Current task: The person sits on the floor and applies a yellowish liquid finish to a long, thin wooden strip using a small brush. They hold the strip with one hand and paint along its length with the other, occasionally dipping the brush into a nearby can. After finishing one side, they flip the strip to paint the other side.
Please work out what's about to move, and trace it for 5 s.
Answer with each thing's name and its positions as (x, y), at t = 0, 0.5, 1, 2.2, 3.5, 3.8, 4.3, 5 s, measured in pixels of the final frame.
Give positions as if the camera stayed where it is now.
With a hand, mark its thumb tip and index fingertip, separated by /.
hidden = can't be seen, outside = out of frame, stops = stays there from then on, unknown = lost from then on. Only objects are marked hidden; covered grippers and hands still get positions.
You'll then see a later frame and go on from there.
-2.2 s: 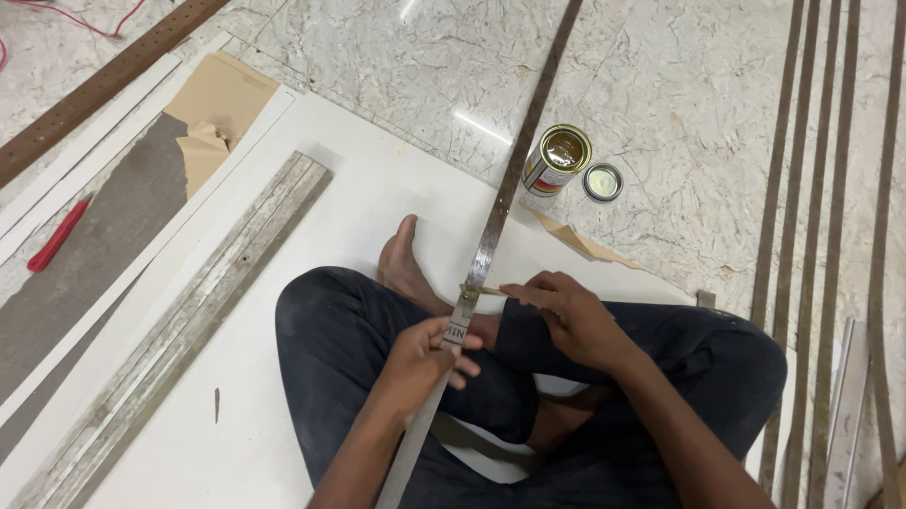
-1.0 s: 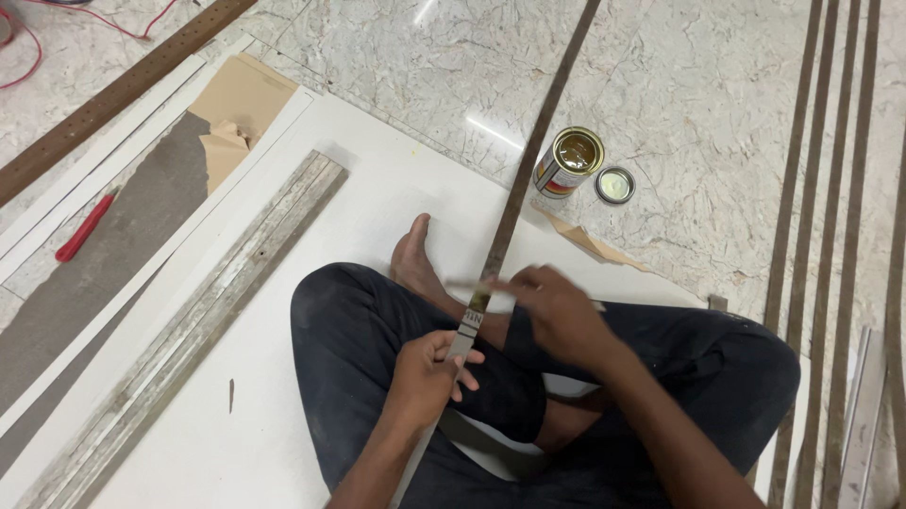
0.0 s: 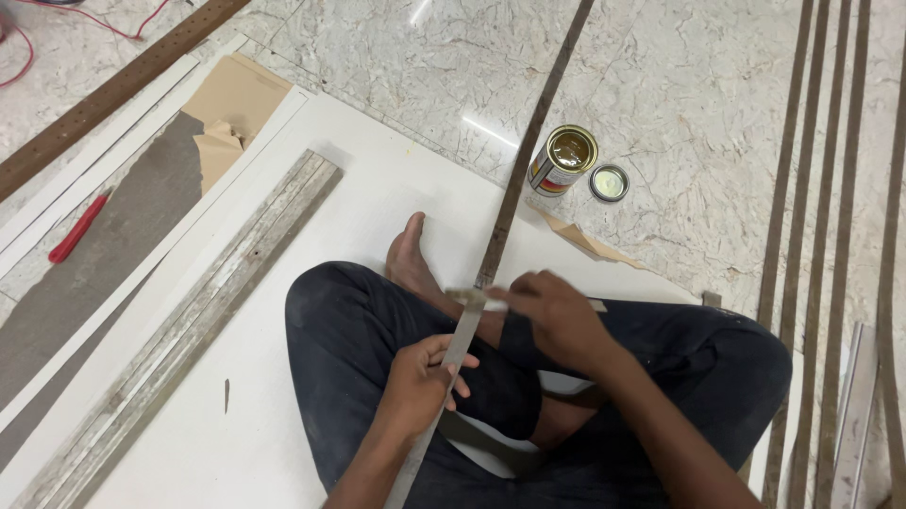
small flat glue spreader: (512, 298) (514, 317) (519, 257) (506, 312) (517, 322) (505, 329) (513, 349) (518, 319)
left hand: (450, 364)/(468, 342) (452, 354)/(472, 333) (464, 334)/(475, 325) (455, 357)/(471, 336) (446, 386)/(460, 354) (449, 392)/(464, 365) (462, 383)/(474, 351) (463, 379)/(468, 346)
right hand: (536, 310)/(492, 289) (542, 335)/(499, 308) (542, 279)/(508, 254) (533, 330)/(491, 304) (549, 342)/(505, 312) (532, 339)/(484, 314) (543, 365)/(493, 336) (546, 337)/(501, 306)

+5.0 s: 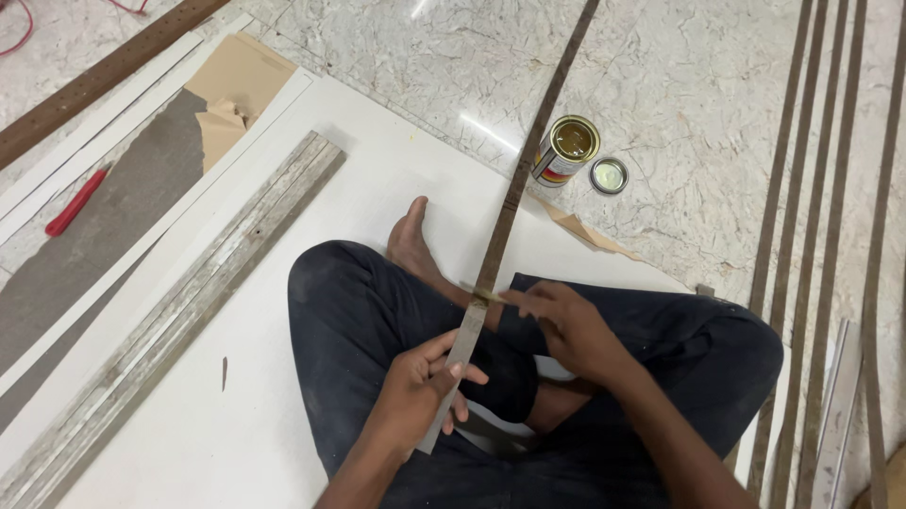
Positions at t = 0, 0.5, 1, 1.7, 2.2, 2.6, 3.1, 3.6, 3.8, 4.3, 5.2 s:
long thin brown laminate strip: (517, 188) (511, 188) (513, 190) (513, 190) (508, 189) (511, 195) (510, 204) (508, 205) (503, 206) (512, 218) (520, 210)
small flat glue spreader: (520, 304) (526, 336) (519, 316) (518, 361) (517, 375) (519, 389) (516, 407) (525, 403) (531, 392) (525, 391) (541, 417)
left hand: (463, 360)/(468, 329) (446, 389)/(463, 358) (448, 385)/(462, 369) (453, 410)/(466, 380) (454, 401)/(469, 381) (449, 397)/(464, 378) (449, 408)/(469, 396) (444, 393)/(463, 409) (439, 393)/(461, 411) (472, 406)/(494, 439) (501, 299)/(531, 323)
right hand: (546, 322)/(503, 290) (551, 357)/(506, 322) (535, 334)/(496, 302) (530, 386)/(483, 346) (531, 404)/(493, 358) (523, 387)/(516, 405) (521, 404)/(519, 426) (533, 413)/(497, 380) (556, 408)/(526, 374) (501, 410)/(493, 415) (510, 441)/(512, 444)

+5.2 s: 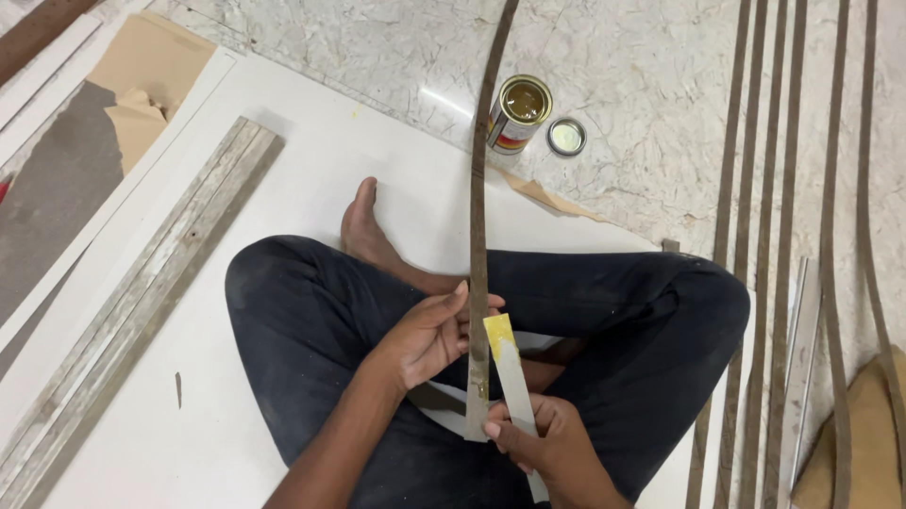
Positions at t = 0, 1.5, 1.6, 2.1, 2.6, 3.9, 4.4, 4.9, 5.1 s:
long thin brown laminate strip: (478, 184) (470, 196) (469, 198) (467, 198) (468, 199) (465, 198) (472, 190) (512, 107) (520, 86)
small flat glue spreader: (515, 396) (522, 379) (521, 389) (519, 443) (514, 357) (523, 458) (529, 357) (561, 356) (605, 305)
left hand: (466, 281)/(499, 302) (452, 274)/(484, 292) (451, 274)/(484, 290) (449, 272)/(481, 287) (450, 276)/(482, 291) (448, 276)/(481, 291) (451, 276)/(481, 289) (419, 248)/(453, 257) (385, 228)/(411, 199)
right hand: (486, 424)/(488, 426) (556, 396)/(498, 359) (557, 411)/(496, 373) (539, 448)/(486, 424) (547, 380)/(500, 344) (556, 460)/(500, 434) (558, 380)/(522, 340) (582, 387)/(552, 333) (610, 328)/(599, 275)

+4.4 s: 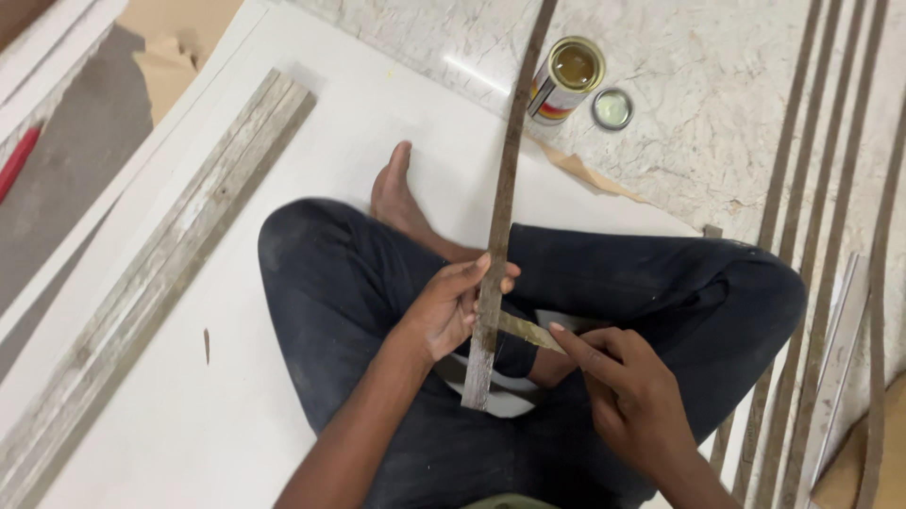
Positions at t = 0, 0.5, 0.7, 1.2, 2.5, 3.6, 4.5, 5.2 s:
long thin brown laminate strip: (508, 170) (555, 84) (566, 62) outside outside (804, 225) (715, 291) (725, 340)
small flat glue spreader: (559, 344) (582, 344) (627, 294) (605, 106) (555, 120) stops
left hand: (482, 257)/(511, 272) (450, 228)/(484, 238) (418, 204)/(446, 176) (397, 203)/(436, 220) (755, 332)/(760, 355) (813, 238)/(769, 225) (723, 347)/(703, 341) (725, 415)/(707, 402)
right hand: (588, 369)/(554, 325) (612, 377)/(584, 320) (645, 319)/(638, 264) (603, 105)/(606, 89) (841, 122)/(773, 122) outside outside outside

